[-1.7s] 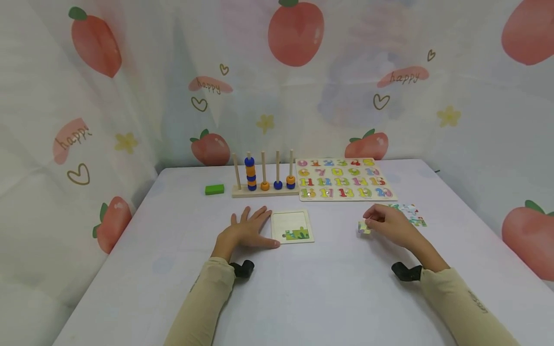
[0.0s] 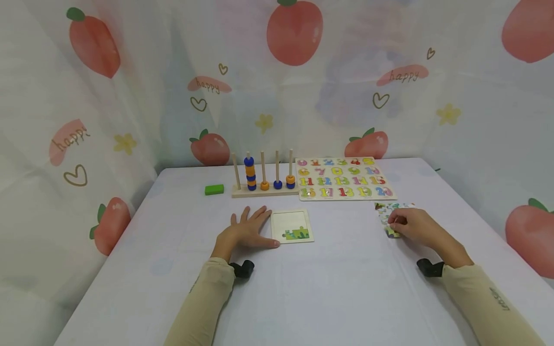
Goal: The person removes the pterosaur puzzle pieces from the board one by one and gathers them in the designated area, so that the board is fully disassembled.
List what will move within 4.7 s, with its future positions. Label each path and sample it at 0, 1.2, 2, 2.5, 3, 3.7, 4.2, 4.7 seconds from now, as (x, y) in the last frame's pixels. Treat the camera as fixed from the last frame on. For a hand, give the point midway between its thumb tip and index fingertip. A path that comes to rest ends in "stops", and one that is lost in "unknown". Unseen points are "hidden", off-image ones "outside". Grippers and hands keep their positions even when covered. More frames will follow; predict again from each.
right hand: (399, 227) (399, 231) (384, 221) (356, 218) (336, 218) (311, 223) (304, 227) (304, 232)

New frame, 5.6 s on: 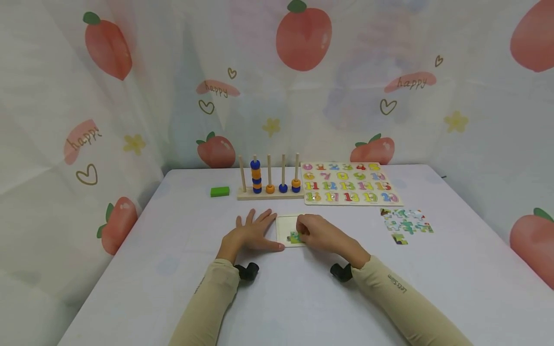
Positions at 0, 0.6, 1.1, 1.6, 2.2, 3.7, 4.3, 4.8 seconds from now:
green and teal edge puzzle piece: (294, 237) (295, 237) (307, 233) (324, 232) (340, 228) (400, 227) (415, 234) (419, 240)
right hand: (309, 234) (309, 232) (322, 227) (337, 226) (353, 223) (413, 221) (430, 229) (431, 234)

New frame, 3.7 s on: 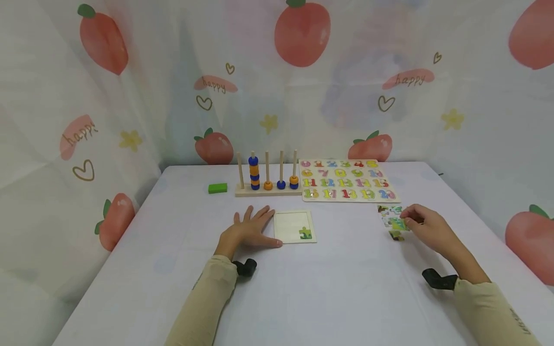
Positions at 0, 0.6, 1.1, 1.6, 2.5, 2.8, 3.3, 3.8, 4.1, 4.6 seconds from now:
green and teal edge puzzle piece: (397, 224) (412, 231) (415, 236) (415, 237) hidden hidden (415, 239) stops
right hand: (410, 218) (427, 226) (427, 231) (425, 231) (392, 216) (380, 216) (360, 215) (340, 216) (329, 219) (315, 229)

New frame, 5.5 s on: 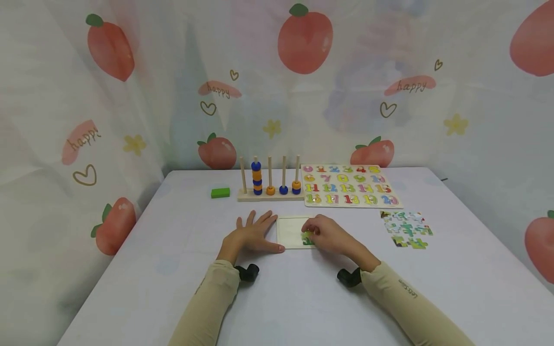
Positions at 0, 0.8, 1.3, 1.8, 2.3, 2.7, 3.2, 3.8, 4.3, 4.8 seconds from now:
green leafy corner puzzle piece: (307, 238) (318, 234) (332, 233) (346, 232) (359, 232) (369, 232) (387, 233) (403, 232) (421, 236) (434, 239)
right hand: (316, 235) (328, 229) (342, 228) (353, 228) (367, 227) (376, 227) (394, 226) (412, 227) (429, 229) (443, 231)

